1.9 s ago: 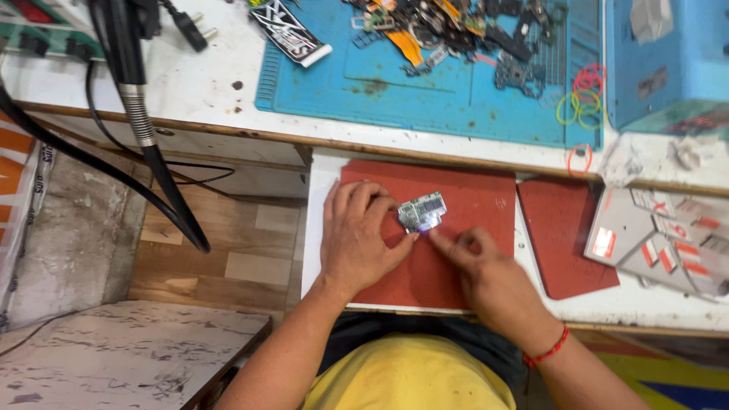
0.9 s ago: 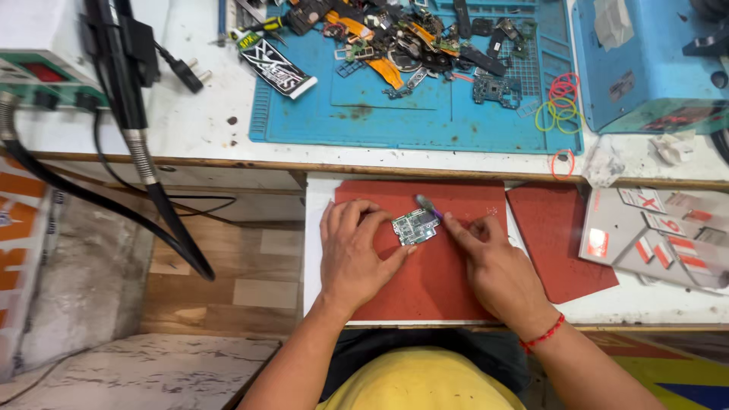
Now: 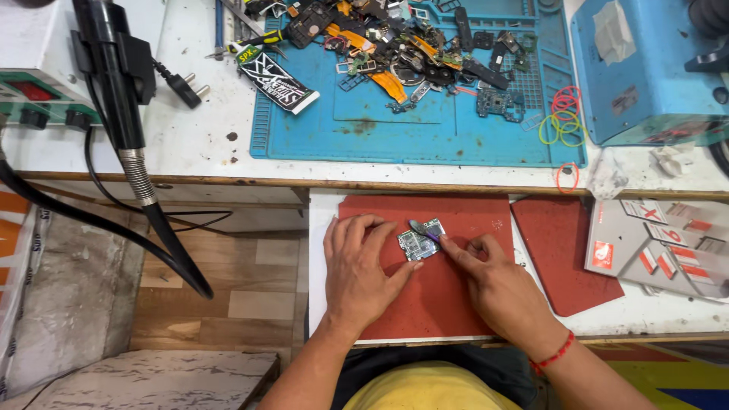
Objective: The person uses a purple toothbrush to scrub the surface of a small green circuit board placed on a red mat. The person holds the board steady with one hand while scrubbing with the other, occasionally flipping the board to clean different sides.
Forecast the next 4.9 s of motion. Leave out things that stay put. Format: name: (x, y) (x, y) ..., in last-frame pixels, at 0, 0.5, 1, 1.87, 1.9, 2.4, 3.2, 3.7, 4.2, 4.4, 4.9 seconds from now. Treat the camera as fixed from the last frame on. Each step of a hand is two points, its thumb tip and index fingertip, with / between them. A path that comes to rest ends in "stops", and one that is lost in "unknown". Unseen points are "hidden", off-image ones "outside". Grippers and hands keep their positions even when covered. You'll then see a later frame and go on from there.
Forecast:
purple toothbrush: (433, 237) (448, 231) (423, 252) (432, 247) (429, 250) (446, 235) (424, 240) (429, 249) (455, 220) (449, 230) (449, 229)
small green circuit board: (421, 240) (422, 241) (427, 236) (428, 234) (430, 232) (425, 230) (429, 229) stops
right hand: (475, 274)/(447, 238) (487, 274)/(460, 233) (467, 287)/(428, 250) (481, 276)/(447, 243) (477, 286)/(440, 254) (485, 269)/(456, 235) (471, 284)/(438, 246) (481, 290)/(441, 244) (488, 262)/(470, 221) (488, 269)/(460, 217) (495, 277)/(465, 223)

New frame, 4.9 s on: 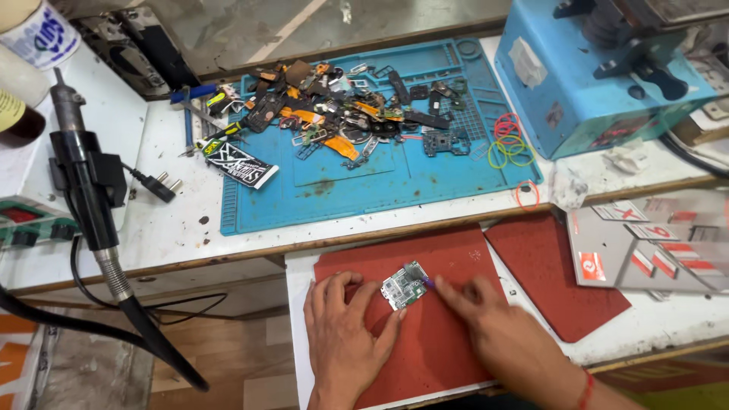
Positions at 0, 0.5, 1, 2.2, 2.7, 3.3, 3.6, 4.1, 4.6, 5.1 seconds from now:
purple toothbrush: (427, 282) (405, 301) (406, 300) (414, 286) (421, 272) (406, 303) (426, 277) (423, 271) (417, 293) (408, 303)
right hand: (485, 326)/(442, 273) (463, 320)/(412, 290) (466, 328)/(414, 294) (468, 317)/(424, 284) (462, 299)/(428, 269) (460, 333)/(416, 302) (471, 306)/(431, 269) (471, 310)/(433, 264) (476, 329)/(426, 283) (464, 336)/(420, 301)

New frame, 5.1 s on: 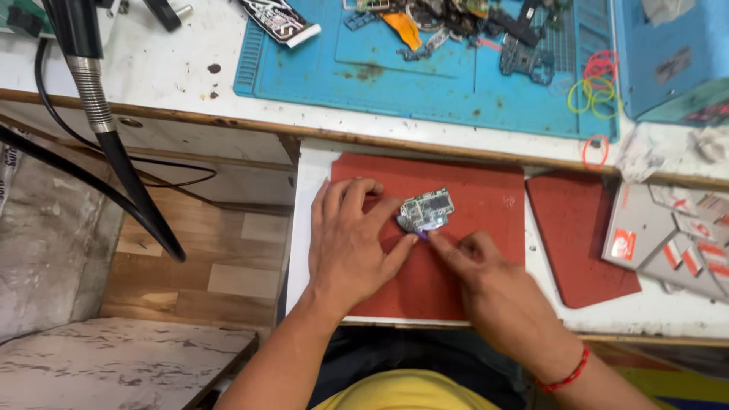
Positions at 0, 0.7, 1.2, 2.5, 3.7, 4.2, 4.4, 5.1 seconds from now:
purple toothbrush: (423, 233) (422, 227) (427, 238) hidden (391, 206) (397, 227) (408, 232) (397, 228)
small green circuit board: (426, 211) (427, 211) (424, 217) (444, 218) (410, 216) stops
left hand: (411, 245)/(397, 208) (412, 239)/(396, 206) (411, 241)/(391, 195) (417, 243)/(409, 238) (367, 261)/(382, 215) (372, 281)/(390, 233) (380, 279)/(392, 233) (362, 285)/(381, 239)
right hand: (472, 277)/(436, 234) (479, 265)/(441, 217) (471, 277)/(433, 227) (438, 277)/(432, 263) (435, 228)/(423, 189) (439, 220)/(425, 192) stops

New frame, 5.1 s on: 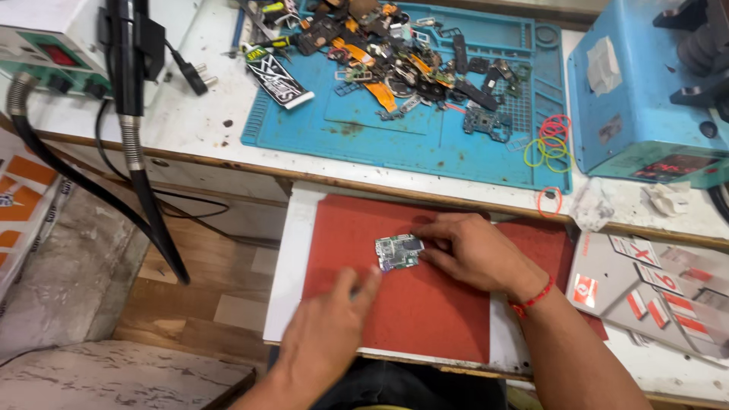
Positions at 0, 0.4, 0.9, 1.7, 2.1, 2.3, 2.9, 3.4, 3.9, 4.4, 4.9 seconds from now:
purple toothbrush: (386, 266) (390, 273) (387, 274) (377, 254) (398, 272) (382, 266) (394, 280) (390, 267) (387, 275) (370, 261) (376, 270)
left hand: (351, 317)/(372, 276) (358, 309)/(374, 274) (351, 311)/(372, 273) (357, 304)/(372, 265) (357, 306)/(379, 268) (348, 304)/(367, 266) (357, 316)/(382, 281) (359, 296)/(366, 269) (357, 307)/(369, 278) (347, 298)/(363, 269) (346, 302)/(361, 273)

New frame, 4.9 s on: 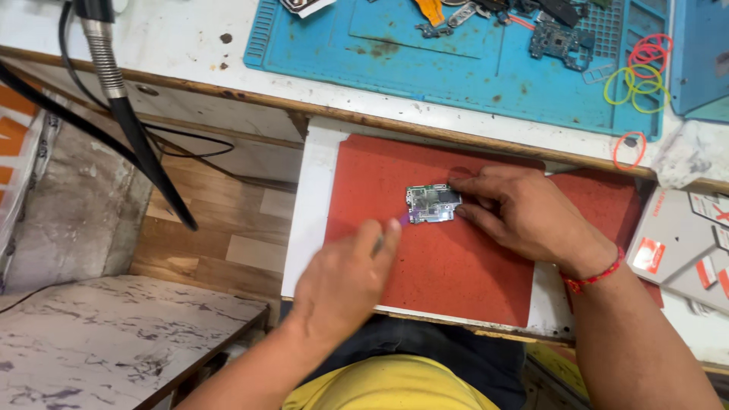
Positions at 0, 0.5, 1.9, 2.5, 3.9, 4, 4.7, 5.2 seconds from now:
purple toothbrush: (404, 220) (411, 232) (435, 214) (447, 213) (441, 198) (423, 218) (421, 216) (453, 204)
small green circuit board: (433, 204) (429, 209) (430, 201) (420, 203) (414, 205) (422, 194) (422, 190) (418, 200)
left hand: (368, 253)/(387, 222) (373, 258)/(390, 226) (421, 232)/(404, 183) (411, 231)/(392, 195) (414, 233)/(392, 189) (414, 228)/(394, 190) (409, 226)/(395, 192) (408, 233)/(391, 199)
right hand: (462, 213)/(451, 181) (462, 217)/(452, 185) (477, 277)/(455, 226) (482, 282)/(462, 214) (475, 261)/(445, 209) (476, 259)/(440, 210) (471, 262)/(438, 214) (481, 270)/(459, 216)

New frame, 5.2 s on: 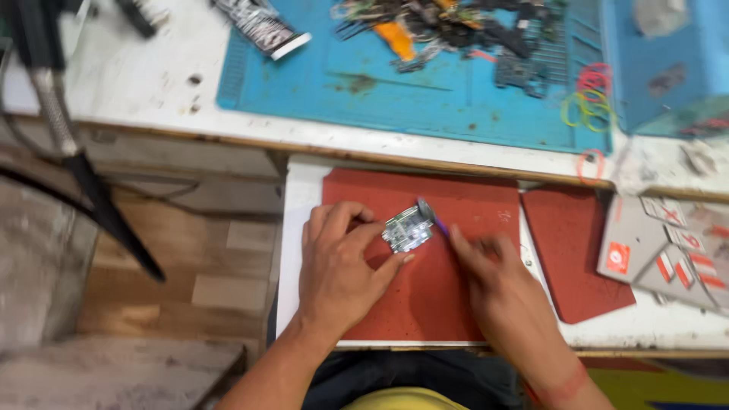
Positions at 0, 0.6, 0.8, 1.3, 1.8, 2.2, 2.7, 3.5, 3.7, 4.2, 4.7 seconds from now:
purple toothbrush: (441, 227) (407, 244) (401, 246) (423, 255) (416, 243) (412, 242) (435, 227) (414, 237) (420, 245) (421, 237) (443, 225)
left hand: (403, 263)/(381, 232) (401, 253)/(381, 213) (403, 254)/(380, 211) (406, 259)/(379, 207) (404, 257)/(386, 223) (406, 256)/(383, 226) (408, 257)/(384, 227) (405, 256)/(382, 230) (408, 256)/(382, 230) (411, 262)/(385, 220) (406, 265)/(381, 223)
right hand: (477, 287)/(449, 238) (460, 272)/(421, 233) (462, 275)/(423, 238) (478, 293)/(432, 245) (468, 281)/(431, 242) (464, 273)/(431, 235) (473, 278)/(440, 238) (468, 268)/(436, 230) (476, 278)/(437, 240) (482, 286)/(441, 248) (479, 275)/(442, 229)

